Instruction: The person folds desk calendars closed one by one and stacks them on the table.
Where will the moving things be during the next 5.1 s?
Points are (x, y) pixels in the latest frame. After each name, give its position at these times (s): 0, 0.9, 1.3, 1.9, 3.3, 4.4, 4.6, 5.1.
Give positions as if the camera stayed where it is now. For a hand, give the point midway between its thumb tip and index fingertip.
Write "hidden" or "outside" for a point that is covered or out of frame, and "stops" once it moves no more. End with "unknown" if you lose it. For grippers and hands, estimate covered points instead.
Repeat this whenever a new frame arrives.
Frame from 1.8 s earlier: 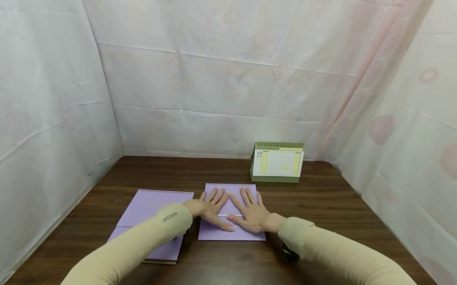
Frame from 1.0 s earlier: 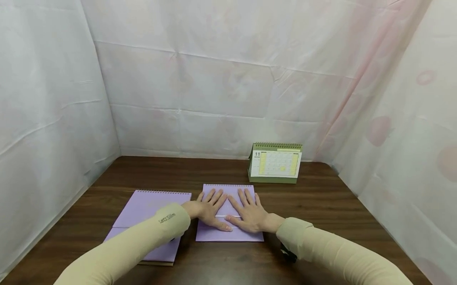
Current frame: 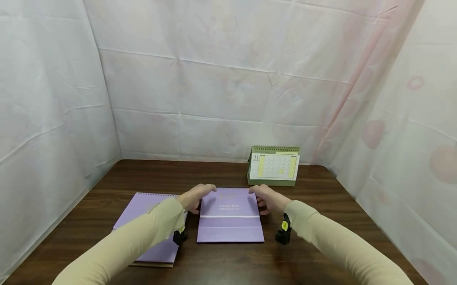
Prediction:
purple desk calendar: (230, 214) (228, 206) (219, 206) (204, 207) (170, 212) (152, 217) stops
left hand: (207, 191) (203, 184) (195, 184) (180, 184) (150, 185) (139, 185) (138, 186) (136, 188)
right hand: (251, 195) (253, 194) (245, 193) (232, 189) (202, 191) (186, 195) stops

